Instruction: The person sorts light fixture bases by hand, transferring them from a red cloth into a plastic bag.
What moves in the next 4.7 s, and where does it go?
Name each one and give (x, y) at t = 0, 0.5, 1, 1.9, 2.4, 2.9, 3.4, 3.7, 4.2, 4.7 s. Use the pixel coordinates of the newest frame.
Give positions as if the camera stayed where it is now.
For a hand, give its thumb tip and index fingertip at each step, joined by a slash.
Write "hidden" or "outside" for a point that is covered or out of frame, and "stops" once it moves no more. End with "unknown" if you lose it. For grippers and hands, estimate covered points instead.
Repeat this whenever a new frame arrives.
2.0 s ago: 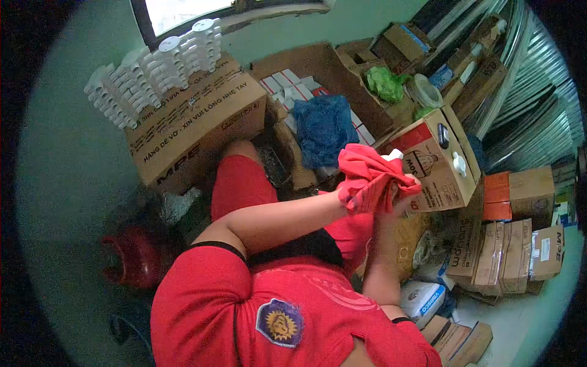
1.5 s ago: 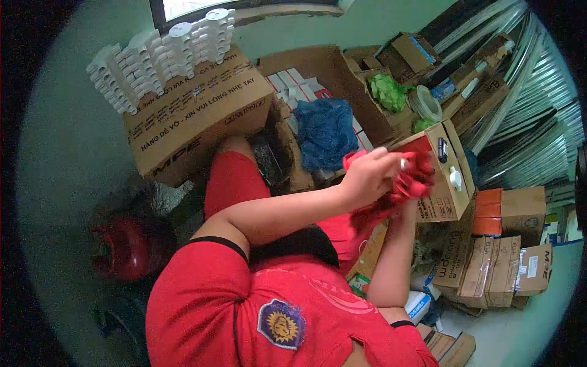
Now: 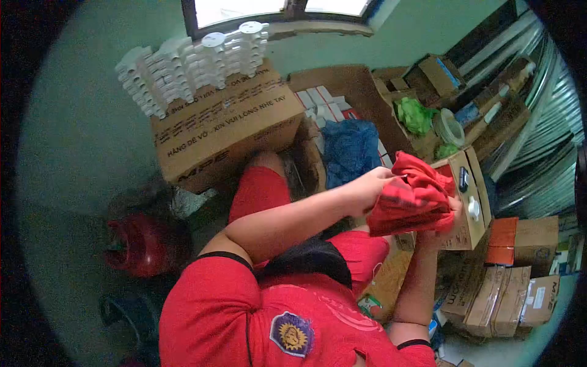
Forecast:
red cloth: (413, 197) (406, 202) (387, 142) (398, 164) (406, 172) (452, 206) (457, 257) (458, 256) (463, 265) (453, 232)
white round fixture base: hidden hidden hidden (386, 136) (381, 155) (264, 28) (225, 31) (225, 30) (218, 33) (212, 33)
left hand: (403, 192)/(411, 182) (417, 181)/(413, 174) (373, 117)/(388, 116) (385, 167)/(401, 122) (376, 169)/(400, 136) (260, 37)/(278, 15) (213, 39)/(229, 18) (208, 41)/(227, 22) (201, 45)/(221, 22) (301, 99)/(329, 62)
right hand: (429, 199)/(428, 192) (401, 173)/(402, 166) (414, 134)/(408, 122) (407, 152)/(399, 138) (395, 155)/(395, 143) (463, 218)/(476, 214) (471, 254)/(476, 250) (476, 254)/(480, 249) (479, 262)/(482, 255) unknown

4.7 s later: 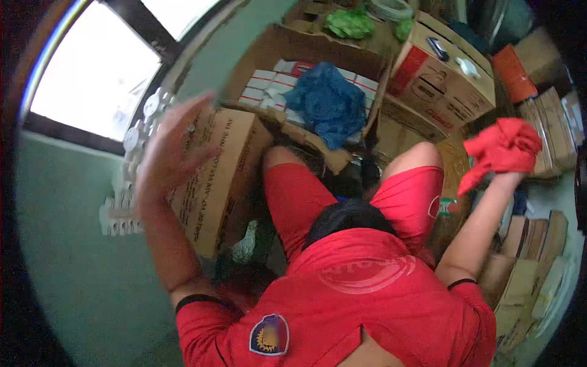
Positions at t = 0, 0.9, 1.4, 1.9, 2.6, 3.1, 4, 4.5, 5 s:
red cloth: (465, 108) (399, 70) (386, 62) (349, 82) (380, 87) (397, 81) (379, 98) (368, 84) (356, 108)
white round fixture base: hidden (272, 94) (285, 76) (330, 78) (354, 72) (375, 57) (374, 78) (354, 80) (350, 76)
left hand: (221, 147)/(209, 95) (277, 104)/(265, 99) (291, 84)/(276, 76) (354, 95)/(339, 75) (346, 70)/(353, 71) (381, 74)/(379, 68) (380, 79)/(369, 78) (339, 76)/(337, 70) (347, 77)/(344, 83)

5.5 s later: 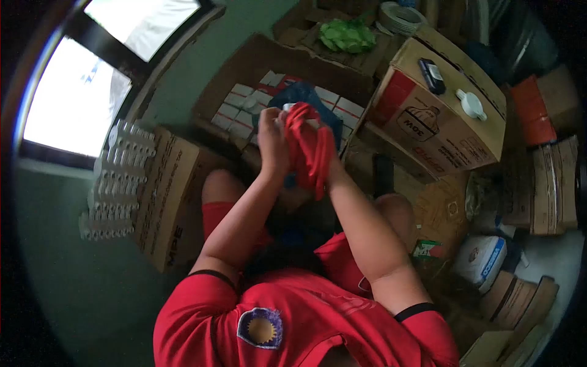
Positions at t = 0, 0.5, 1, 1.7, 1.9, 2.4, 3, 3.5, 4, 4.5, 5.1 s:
red cloth: (307, 147) (329, 145) (312, 139) (311, 163) (315, 164) (317, 161) (323, 120) (365, 96) (331, 102) (312, 142) (333, 137)
white round fixture base: (287, 112) (302, 120) (162, 139) (85, 187) (85, 189) (93, 195) (87, 196) stops
white round fixture base: (250, 104) (250, 104) (250, 104) (250, 104) (250, 104) (250, 104) (250, 104) (253, 107) (295, 92) (292, 144) (316, 126)
left hand: (281, 113)/(280, 113) (308, 119)/(295, 118) (169, 146)/(170, 124) (92, 189)/(82, 182) (92, 191)/(82, 185) (93, 190)/(82, 182) (240, 112)/(237, 110) (252, 112)/(252, 96) (304, 103)/(294, 75) (294, 165)/(300, 124) (321, 137)/(317, 111)
right hand: (289, 135)/(287, 119) (309, 138)/(307, 126) (318, 111)/(311, 109) (308, 150)/(303, 139) (311, 150)/(306, 139) (316, 148)/(309, 135) (335, 109)/(330, 94) (394, 95)/(382, 80) (348, 92)/(336, 86) (298, 138)/(288, 130) (316, 121)/(315, 108)

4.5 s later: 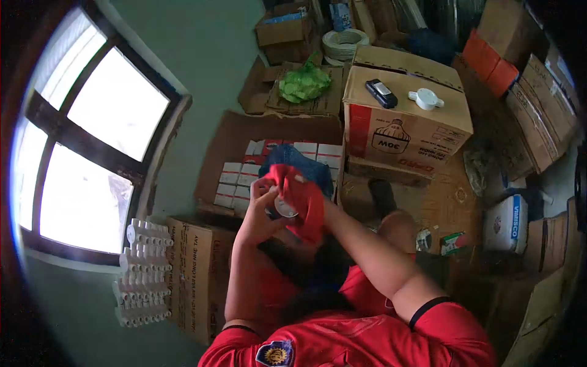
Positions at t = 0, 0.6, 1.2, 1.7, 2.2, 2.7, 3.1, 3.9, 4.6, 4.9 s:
red cloth: (301, 197) (314, 187) (289, 202) (307, 223) (275, 250) (326, 199) (309, 203) (499, 19) (441, 78) (441, 78)
white round fixture base: (284, 206) (298, 185) (277, 201) (258, 216) (218, 272) (107, 325) (113, 310) stops
blue plastic bag: (298, 165) (298, 165) (298, 165) (298, 165) (298, 165) (298, 165) (298, 165) (298, 165) (298, 165) (283, 190)
left hand: (292, 222)/(285, 187) (304, 192)/(294, 172) (256, 171)/(278, 172) (267, 215)/(255, 211) (241, 284)/(212, 260) (114, 320)/(101, 320) (119, 310)/(105, 311) (126, 319)/(111, 332) (278, 226)/(274, 214) (281, 209)/(282, 199)
right hand: (288, 199)/(278, 194) (297, 180)/(292, 170) (286, 207)/(291, 183) (276, 203)/(268, 196) (250, 267)/(237, 247) (310, 181)/(301, 187) (304, 174)/(290, 182) outside (386, 180)/(403, 163) (369, 267)/(371, 252)

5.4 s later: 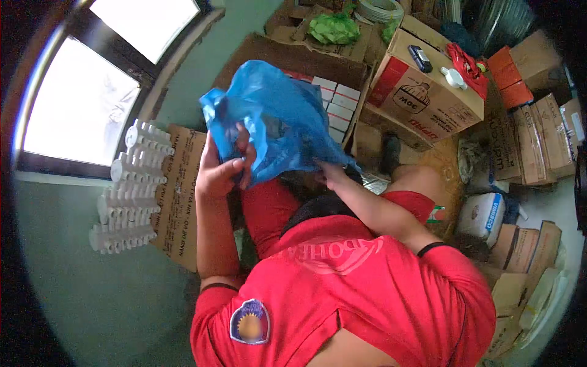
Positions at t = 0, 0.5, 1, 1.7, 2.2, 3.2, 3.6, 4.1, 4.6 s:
blue plastic bag: (275, 124) (302, 92) (378, 182) (407, 210) (326, 193) (323, 174) (359, 184) (380, 157) (336, 111)
left hand: (240, 158)/(232, 114) (152, 73)/(152, 58) (303, 138)/(298, 123) (308, 109)/(307, 91) (285, 188)/(281, 179) (273, 188)/(269, 180) (285, 199)/(286, 187) (248, 343)/(261, 277) outside
right hand: (312, 156)/(319, 154) (423, 49)/(412, 50) (373, 192)/(376, 189) (419, 224)/(425, 212) (400, 207)/(402, 203) (418, 197)/(421, 191) (507, 204)/(502, 188) (497, 198)/(487, 180) (467, 68)/(451, 51)

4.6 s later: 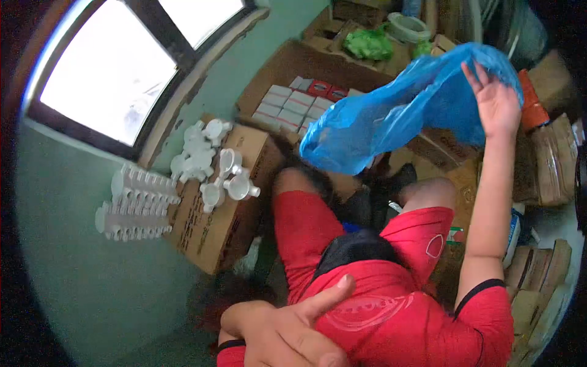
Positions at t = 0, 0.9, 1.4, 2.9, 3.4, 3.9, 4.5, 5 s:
blue plastic bag: (408, 106) (410, 77) (411, 80) (402, 94) (380, 117) (393, 146) (460, 108) (453, 117)
white round fixture base: hidden (348, 163) (352, 150) (324, 68) hidden hidden hidden hidden
left hand: outside (349, 167)/(352, 161) (347, 160)/(345, 151) (313, 78)/(312, 55) (351, 21)/(372, 19) (420, 127)/(427, 101) (316, 175)/(312, 173) (322, 192)/(317, 195)
right hand: (508, 80)/(498, 65) (425, 83)/(427, 74) (437, 88)/(433, 79) (492, 164)/(485, 149) (459, 216)/(452, 168) (449, 71)/(444, 53) (544, 116)/(545, 108) (480, 110)/(487, 105)

